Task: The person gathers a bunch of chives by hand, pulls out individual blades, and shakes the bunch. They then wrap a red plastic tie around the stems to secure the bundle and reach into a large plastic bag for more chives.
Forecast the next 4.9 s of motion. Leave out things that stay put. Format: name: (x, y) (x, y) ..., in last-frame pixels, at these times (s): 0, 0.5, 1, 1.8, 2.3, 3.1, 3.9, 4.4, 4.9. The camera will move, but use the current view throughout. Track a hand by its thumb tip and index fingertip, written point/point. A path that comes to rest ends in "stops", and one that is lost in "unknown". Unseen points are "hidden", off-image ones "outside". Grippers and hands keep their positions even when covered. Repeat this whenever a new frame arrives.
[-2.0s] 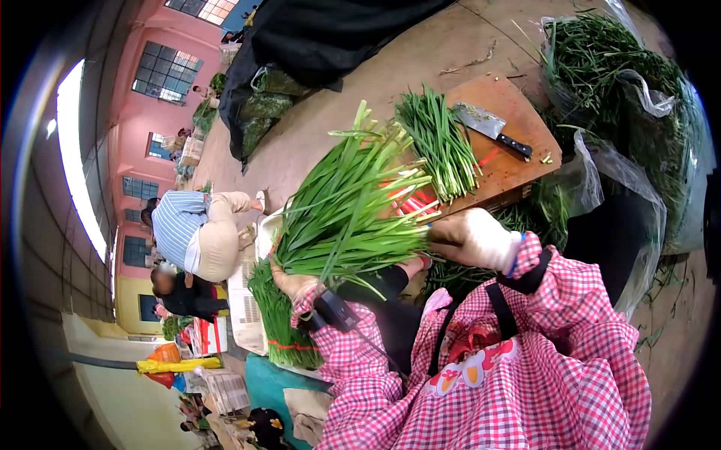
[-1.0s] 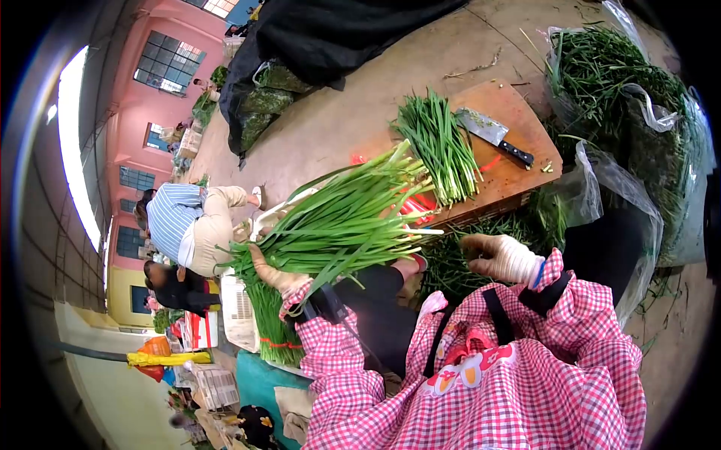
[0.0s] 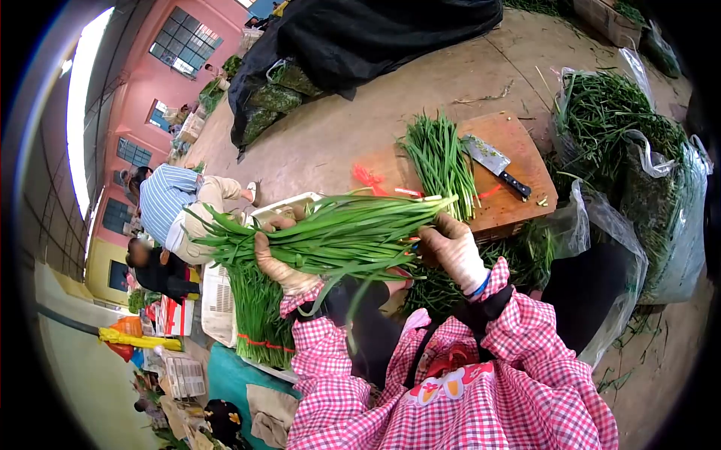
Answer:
bunch of green chives: (332, 234) (341, 248) (335, 244) (330, 245) (336, 251) (318, 244) (323, 248) (331, 254) (323, 260)
left hand: (260, 233)/(272, 232) (260, 242)/(275, 234) (261, 237)/(276, 233) (259, 238)/(273, 233) (270, 239)/(279, 236) (253, 239)/(266, 227) (246, 246)/(253, 244) (249, 247)/(256, 249) (253, 251)/(264, 250)
right hand: (422, 233)/(419, 223) (438, 302)/(438, 299) (444, 295)/(443, 260) (455, 310)/(453, 290) (412, 255)/(407, 264) (442, 292)/(443, 267) (478, 312)/(472, 300) (428, 262)/(413, 251) (453, 272)/(443, 258)

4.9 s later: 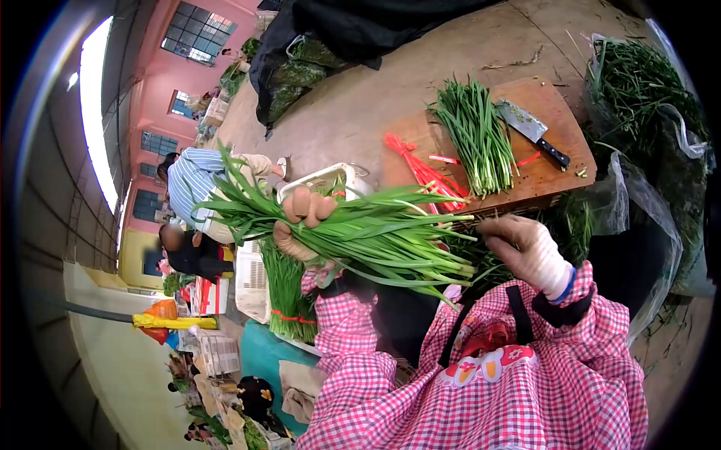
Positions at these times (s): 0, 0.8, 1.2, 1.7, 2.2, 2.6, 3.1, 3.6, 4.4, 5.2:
bunch of green chives: (355, 234) (373, 235) (382, 234) (383, 235) (366, 226) (350, 215) (375, 219) (372, 220) (360, 213) (352, 215)
left hand: (278, 227)/(291, 226) (290, 226)/(302, 218) (290, 218)/(298, 218) (285, 222)/(297, 221) (281, 202)/(289, 199) (267, 198)/(280, 192) (287, 195)/(304, 189) (292, 197)/(308, 189) (289, 186)/(301, 178) (269, 199)/(284, 192)
right hand: (493, 246)/(483, 230) (487, 225)/(482, 212) (503, 238)/(503, 231) (494, 241)/(491, 223) (500, 242)/(502, 235) (527, 250)/(526, 238) (476, 236)/(457, 225) (475, 238)/(461, 239) (459, 231)/(464, 215) (514, 291)/(512, 270)

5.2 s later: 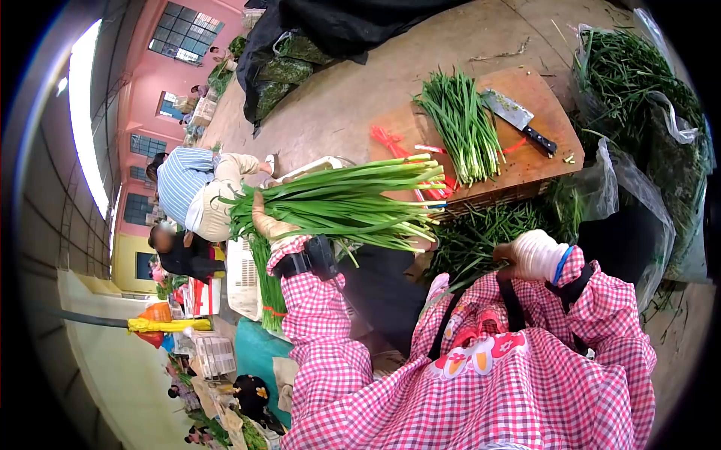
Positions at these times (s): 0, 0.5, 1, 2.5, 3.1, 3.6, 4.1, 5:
bunch of green chives: (336, 206) (333, 164) (470, 32) (490, 100) (453, 122) (455, 118) (452, 121) (458, 120)
left hand: (253, 192)/(268, 186) (291, 123)/(301, 127) (501, 55)/(491, 62) (465, 163)/(456, 130) (448, 154)/(437, 140) (451, 154)/(437, 146) (453, 148)/(444, 143) (461, 159)/(454, 156)
right hand: (502, 278)/(500, 257) (424, 241)/(426, 162) (446, 148)/(487, 93) (472, 59)/(461, 67) (436, 87)/(445, 82) (458, 84)/(461, 79) (452, 122)/(460, 129) (475, 164)/(482, 165)

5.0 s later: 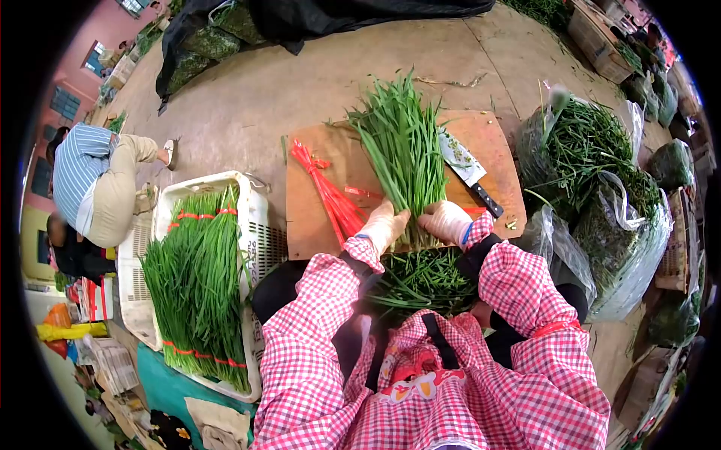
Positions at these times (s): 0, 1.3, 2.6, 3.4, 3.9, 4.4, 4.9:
red plastic tie: (360, 192) (360, 192) (360, 192) (360, 192) (360, 192) (360, 192) (457, 210)
left hand: (406, 210)/(395, 202) (422, 196)/(386, 212) (377, 197)/(372, 202) (464, 198)/(463, 187) (456, 193)/(454, 189) (450, 192)/(454, 186) (349, 201)/(350, 204)
right hand: (421, 218)/(425, 217) (446, 222)/(450, 208) (399, 176)/(387, 166) (458, 218)/(454, 215) (452, 222)/(450, 225) (462, 232)/(461, 237) (463, 202)/(459, 214)

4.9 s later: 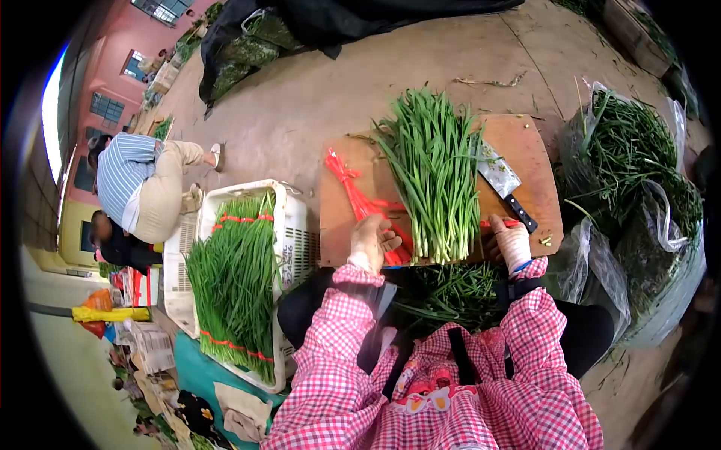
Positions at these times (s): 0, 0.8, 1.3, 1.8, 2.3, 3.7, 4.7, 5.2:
red plastic tie: (487, 224) (485, 200) (482, 202) (463, 203) (446, 197) (487, 207) stops
large clear plastic bag: (586, 270) (586, 270) (586, 270) (586, 270) (586, 270) (575, 296) (580, 287) (592, 289)
left hand: (375, 213)/(378, 215) (390, 204)/(391, 214) (396, 204)/(396, 214) (408, 206)/(405, 209) (397, 200)/(400, 206) (566, 266)/(556, 257) (574, 259)/(567, 254) (604, 266)/(597, 260)
right hand: (494, 216)/(490, 228) (486, 192)/(493, 194) (481, 206)/(479, 196) (464, 213)/(461, 206) (464, 207)/(459, 198) (584, 309)/(585, 314) (549, 286)/(573, 268) (578, 300)/(587, 299)

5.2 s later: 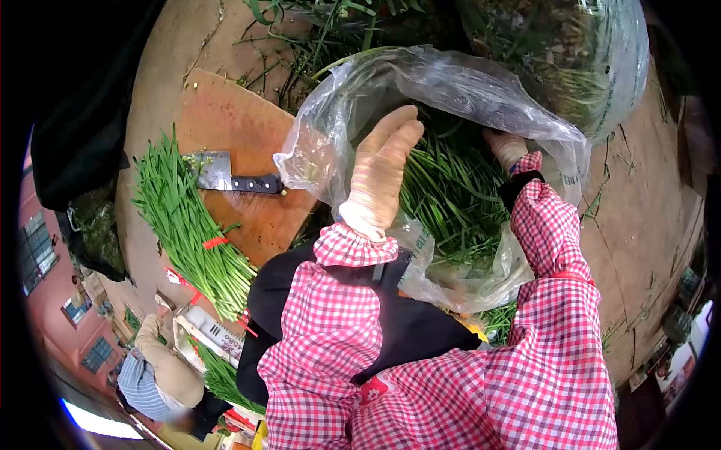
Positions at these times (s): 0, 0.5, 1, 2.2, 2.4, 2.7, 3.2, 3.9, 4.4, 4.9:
bunch of green chives: hidden hidden hidden (387, 178) (430, 206) (441, 232) (379, 299) (264, 386) (255, 438) (297, 401)
left hand: (417, 124)/(415, 110) (405, 116)/(407, 112) (397, 121)/(398, 119) (440, 189)/(428, 180) (426, 193)/(398, 177) (428, 201)/(417, 179) (227, 294)/(255, 225) (123, 426)/(85, 368) outside (238, 390)/(226, 359)
right hand: (484, 132)/(498, 116) (463, 124)/(491, 102) (456, 123)/(481, 100) (437, 223)/(442, 198) (419, 263)/(430, 219) (493, 221)/(484, 209) (469, 305)/(455, 277) (390, 446)/(370, 387) (317, 375)/(248, 365) (288, 397)/(260, 383)

